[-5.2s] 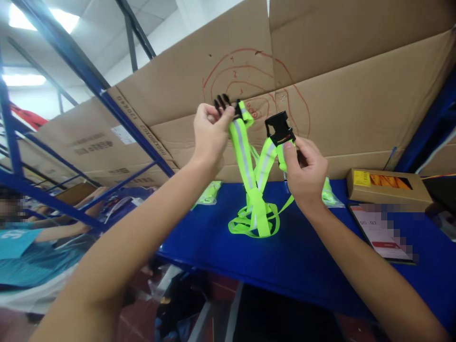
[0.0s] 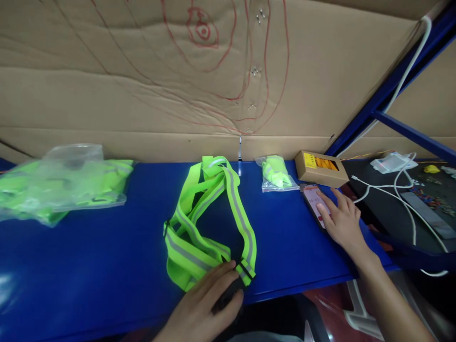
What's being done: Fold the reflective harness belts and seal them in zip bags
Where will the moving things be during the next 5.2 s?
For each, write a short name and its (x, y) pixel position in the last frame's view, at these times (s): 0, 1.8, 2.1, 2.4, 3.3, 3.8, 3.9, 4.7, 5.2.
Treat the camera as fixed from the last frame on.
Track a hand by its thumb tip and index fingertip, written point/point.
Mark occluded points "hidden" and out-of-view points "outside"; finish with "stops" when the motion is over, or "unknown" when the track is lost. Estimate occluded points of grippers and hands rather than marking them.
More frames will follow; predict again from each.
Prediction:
neon green reflective harness belt: (208, 223) (227, 227) (232, 229) (234, 227) (236, 228) (239, 233) (237, 234) (239, 232) (233, 218)
left hand: (228, 294)/(243, 290) (222, 170)/(218, 171) (221, 173)/(215, 164) (221, 172)/(216, 163) (229, 230)/(231, 206) (249, 176)/(239, 173) (237, 173)/(231, 169) (234, 174)/(232, 166) (202, 170)/(200, 164)
right hand: (320, 205)/(318, 194) (243, 320)/(231, 292) (255, 314)/(237, 294) (257, 312)/(240, 297) (245, 335)/(228, 326) (244, 335)/(224, 335) outside (281, 339)/(259, 333) (256, 313)/(239, 290)

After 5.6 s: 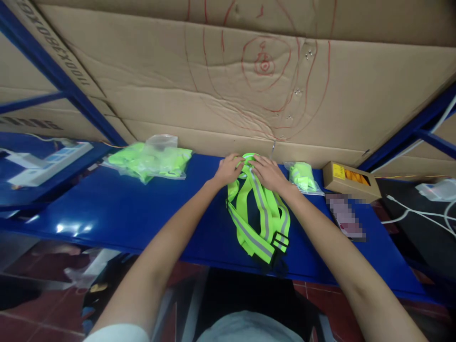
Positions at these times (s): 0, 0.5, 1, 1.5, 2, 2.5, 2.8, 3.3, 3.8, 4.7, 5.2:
neon green reflective harness belt: (258, 207) (258, 210) (260, 211) (254, 207) (255, 203) (253, 202) (253, 202) (253, 198) (255, 195) (258, 198) (259, 195)
left hand: (241, 163)/(244, 159) (238, 165)/(239, 160) (243, 169)/(241, 163) (236, 213)/(236, 193) (245, 198)/(246, 184) (249, 274)/(257, 251) (250, 289)/(251, 247) (241, 268)/(245, 242) (243, 253)/(250, 234) (245, 243)/(247, 233) (242, 242)/(244, 236)
right hand: (255, 169)/(250, 161) (259, 168)/(262, 163) (261, 166)/(264, 164) (268, 206)/(268, 191) (273, 190)/(265, 180) (258, 234)/(250, 230) (262, 228)/(254, 226) (263, 230)/(258, 227) (267, 246)/(259, 232) (304, 214)/(291, 205) (284, 249)/(279, 260)

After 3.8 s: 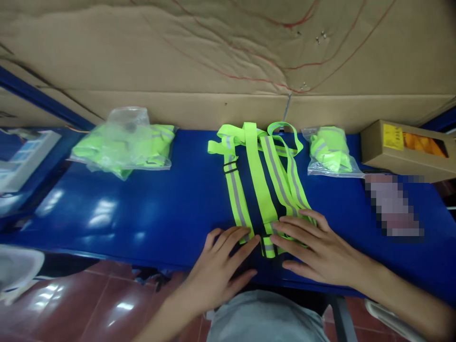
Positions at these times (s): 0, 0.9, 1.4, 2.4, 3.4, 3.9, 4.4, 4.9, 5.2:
neon green reflective harness belt: (264, 187) (269, 186) (269, 181) (269, 182) (264, 169) (260, 166) (257, 166) (259, 170) (262, 172)
left hand: (252, 267)/(259, 242) (253, 255)/(256, 240) (249, 253)/(252, 243) (253, 241)/(253, 237) (246, 243)/(257, 234) (251, 225)/(255, 219) (254, 224)/(256, 212) (258, 225)/(254, 215) (258, 226)/(252, 218)
right hand: (283, 262)/(272, 243) (338, 216)/(319, 206) (307, 263)/(300, 273) (295, 268)/(284, 264) (304, 237)/(279, 231) (292, 235)/(281, 225) (284, 231)/(277, 225) (282, 237)/(274, 228) (279, 234)/(275, 226)

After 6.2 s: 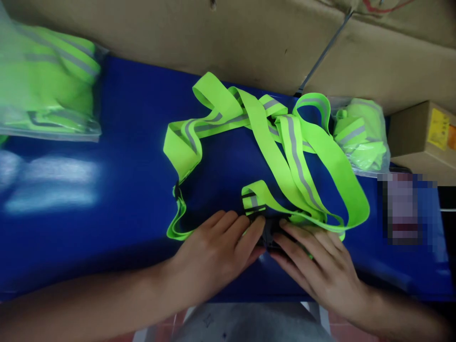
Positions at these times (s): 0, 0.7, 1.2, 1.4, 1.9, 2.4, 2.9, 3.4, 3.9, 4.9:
neon green reflective harness belt: (269, 161) (266, 158) (263, 158) (263, 160) (262, 157) (262, 159) (261, 158) (256, 158) (255, 168) (255, 173)
left hand: (263, 244)/(264, 222) (255, 238)/(266, 217) (267, 239)/(264, 226) (266, 236)/(265, 230) (268, 245)/(267, 236) (253, 247)/(261, 233) (253, 245)/(268, 233) (255, 244)/(262, 228) (296, 295)/(299, 265) (302, 289)/(323, 286)
right hand: (280, 253)/(276, 236) (280, 248)/(277, 216) (275, 255)/(271, 223) (272, 259)/(270, 225) (274, 263)/(275, 230) (292, 261)/(287, 236) (301, 260)/(290, 248) (316, 286)/(304, 264) (324, 285)/(313, 260) (323, 276)/(305, 255)

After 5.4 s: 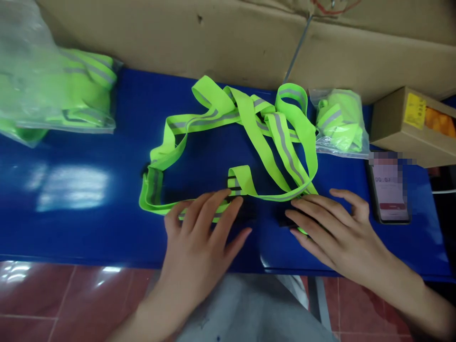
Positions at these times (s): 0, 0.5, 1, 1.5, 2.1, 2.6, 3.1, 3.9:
neon green reflective harness belt: (242, 152) (245, 153) (245, 152) (253, 154) (258, 158) (251, 182) (250, 189) (228, 190)
left hand: (245, 224)/(244, 203) (247, 239)/(245, 229) (236, 218)/(240, 218) (282, 225)/(278, 222) (298, 223)/(292, 224) (254, 292)/(263, 277) (260, 278)/(263, 260) (172, 248)/(186, 245)
right hand: (298, 227)/(288, 215) (290, 229)/(284, 211) (306, 238)/(305, 238) (308, 228)/(306, 222) (307, 228)/(305, 216) (317, 247)/(307, 230) (307, 211)/(289, 196) (309, 153)/(289, 134)

